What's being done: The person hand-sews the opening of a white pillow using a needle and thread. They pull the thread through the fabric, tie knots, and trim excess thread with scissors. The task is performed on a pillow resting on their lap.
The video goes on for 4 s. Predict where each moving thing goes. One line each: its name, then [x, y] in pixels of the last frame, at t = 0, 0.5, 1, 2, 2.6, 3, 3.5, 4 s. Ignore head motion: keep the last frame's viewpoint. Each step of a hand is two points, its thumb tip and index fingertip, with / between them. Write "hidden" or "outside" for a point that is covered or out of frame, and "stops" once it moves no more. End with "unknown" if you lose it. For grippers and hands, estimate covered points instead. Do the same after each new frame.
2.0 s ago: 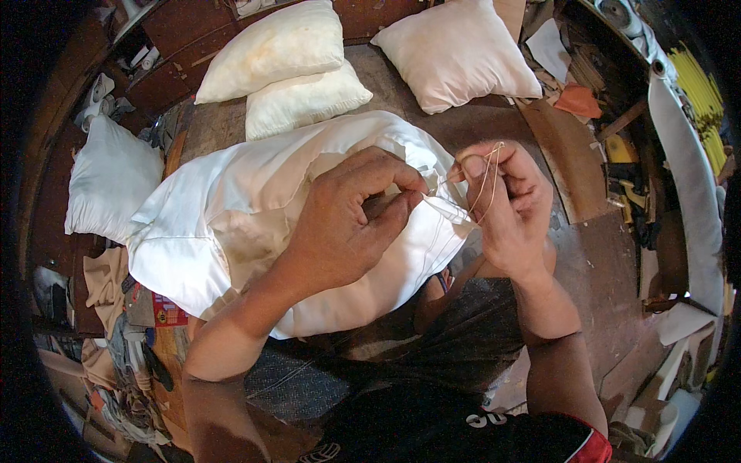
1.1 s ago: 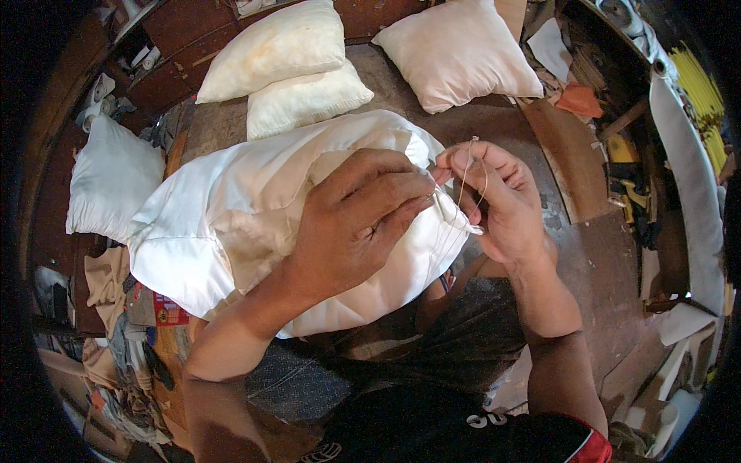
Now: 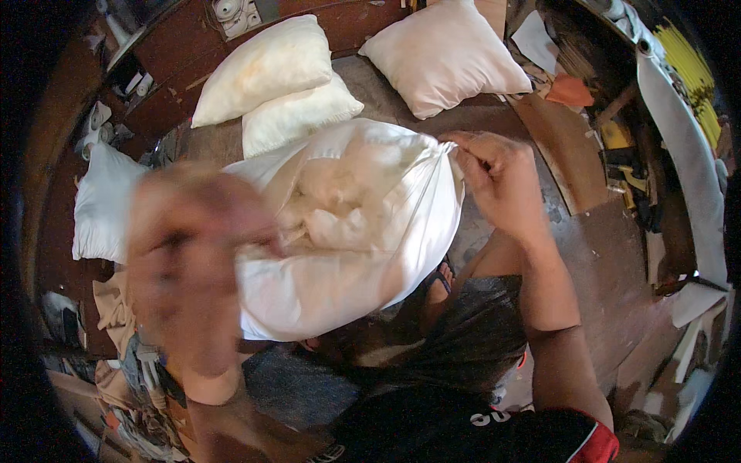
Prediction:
large white pillow with open seam: [318, 231] [286, 245] stops
curved needle with white thread: [276, 245] [381, 385] [396, 316] hidden [427, 214] [415, 194] [401, 192] [402, 191]
left hand: [211, 242]/[203, 237] [383, 402]/[353, 384] [371, 327]/[360, 309] [249, 428]/[250, 408] [370, 240]/[361, 222] [376, 231]/[369, 219] [371, 227]/[365, 220] [370, 228]/[365, 223]
right hand: [456, 159]/[445, 144] [417, 349]/[393, 316] [587, 357]/[565, 345] [521, 230]/[513, 214] [457, 198]/[454, 168] [460, 209]/[439, 189] [434, 202]/[423, 187] [431, 202]/[418, 188]

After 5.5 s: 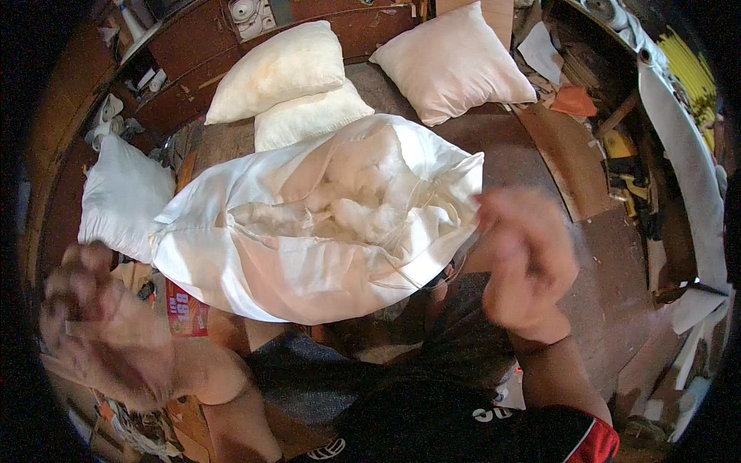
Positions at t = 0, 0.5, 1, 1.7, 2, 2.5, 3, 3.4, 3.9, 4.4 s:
large white pillow with open seam: [321, 222] [321, 222] [321, 222] [321, 222] [321, 222] [321, 222] [321, 222] [321, 222] [358, 209] [356, 210]
curved needle with white thread: hidden [81, 230] [42, 305] [85, 323] [127, 334] [278, 343] [315, 213] [420, 222] [524, 139] [509, 144]
left hand: [76, 306]/[66, 261] [82, 248]/[84, 226] unknown
right hand: [486, 235]/[493, 196] [438, 397]/[411, 380] [457, 285]/[448, 267] [329, 306]/[303, 269] [501, 269]/[466, 246] [544, 246]/[546, 216] [547, 174]/[545, 159] [454, 279]/[451, 226] [555, 153]/[546, 144] [533, 152]/[520, 141]

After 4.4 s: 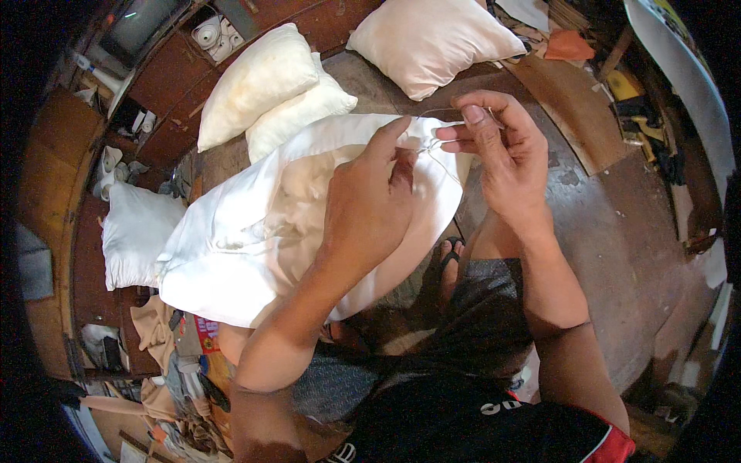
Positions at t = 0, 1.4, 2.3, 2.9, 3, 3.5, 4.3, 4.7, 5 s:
curved needle with white thread: [443, 110] [426, 131] [418, 136] [415, 138] [412, 140] [409, 148] [409, 154] [441, 142] [436, 146]
left hand: [406, 159]/[404, 127] [401, 153]/[394, 140] [401, 149]/[401, 142] [398, 149]/[398, 142] [398, 150]/[398, 145] [400, 155]/[400, 150] [400, 156]/[399, 149] [405, 179]/[393, 169] [407, 176]/[401, 166]
right hand: [475, 111]/[458, 102] [461, 130]/[448, 127] [447, 142]/[436, 134] [445, 146]/[435, 139] [442, 149]/[432, 141] [436, 155]/[426, 148] [433, 152]/[423, 147] [463, 124]/[447, 125] [459, 127]/[443, 128]

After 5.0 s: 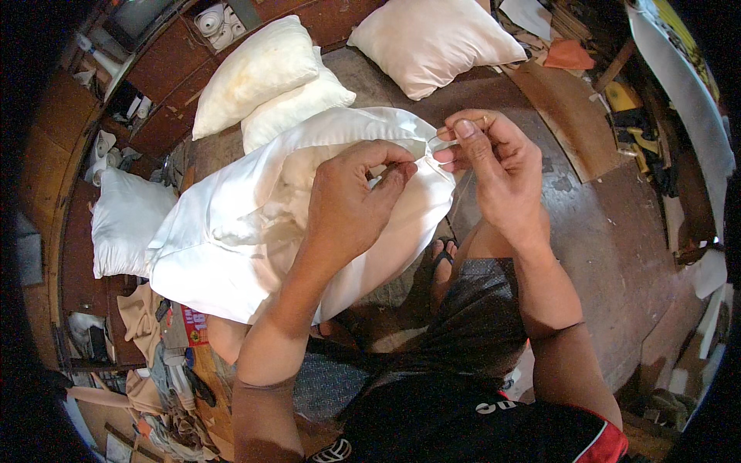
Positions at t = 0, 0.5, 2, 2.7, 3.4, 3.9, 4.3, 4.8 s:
curved needle with white thread: [441, 142] [445, 143] [437, 132] [426, 142] [412, 155] [408, 158] stops
left hand: [409, 171]/[404, 160] [418, 178]/[418, 171] [416, 159]/[414, 159] [399, 137]/[398, 158] [401, 134]/[392, 174] [396, 134]/[379, 174] [391, 129]/[382, 173] [391, 128]/[384, 172]
right hand: [465, 125]/[449, 125] [471, 121]/[452, 118] [465, 130]/[447, 124] [467, 146]/[451, 135] [435, 167]/[427, 155] [430, 171]/[422, 160] stops

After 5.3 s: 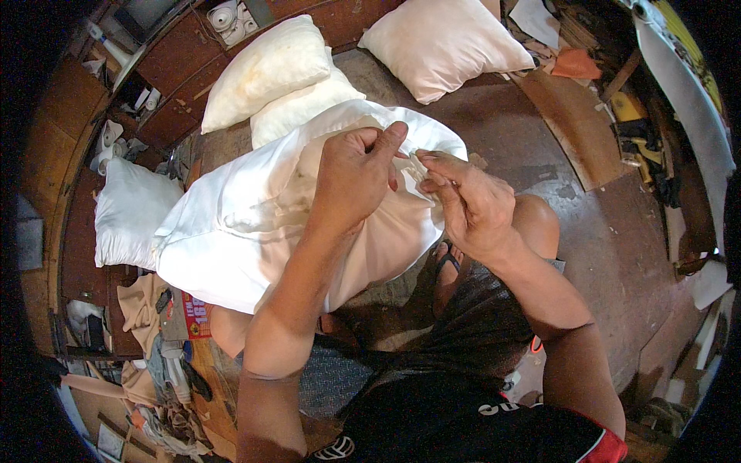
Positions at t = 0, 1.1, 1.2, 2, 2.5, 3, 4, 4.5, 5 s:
curved needle with white thread: [418, 161] [427, 149] [426, 149] [410, 156] [443, 143] [443, 147] [445, 146] [445, 147] [440, 150]
left hand: [405, 124]/[400, 163] [407, 121]/[413, 152] [407, 120]/[412, 151] [408, 126]/[406, 165] [417, 173]/[406, 160] [416, 169]/[411, 160] [417, 164]/[415, 157] stops
right hand: [438, 183]/[431, 165] [446, 168]/[445, 151] [445, 167]/[443, 150] [433, 179]/[423, 159] [470, 137]/[451, 138] [471, 140]/[454, 142] [473, 135]/[456, 139] [474, 134]/[456, 138] [467, 137]/[447, 141]

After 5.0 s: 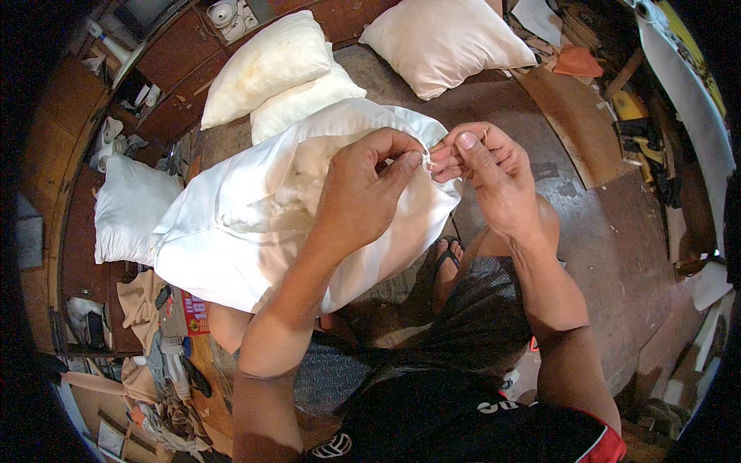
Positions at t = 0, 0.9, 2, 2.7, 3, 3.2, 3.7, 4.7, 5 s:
large white pillow with open seam: [308, 207] [310, 205] [309, 208] [316, 204] [316, 202] [315, 202] [320, 201] [320, 201] [324, 195]
curved needle with white thread: [439, 147] [428, 153] [386, 155] [115, 277] [105, 330] [111, 356] [116, 365] [478, 115] [446, 127]
left hand: [416, 159]/[414, 155] [409, 162]/[407, 153] [374, 164]/[372, 158] [109, 286]/[108, 278] [113, 351]/[112, 344] [128, 368]/[126, 363] [126, 369]/[117, 360] [399, 165]/[385, 163] [417, 140]/[404, 145]
right hand: [467, 134]/[446, 137] [462, 140]/[440, 137] [460, 150]/[452, 146] [498, 118]/[490, 118] [496, 111]/[489, 112] [497, 110]/[489, 109] [527, 111]/[527, 90] [506, 122]/[493, 111] [474, 132]/[466, 125]

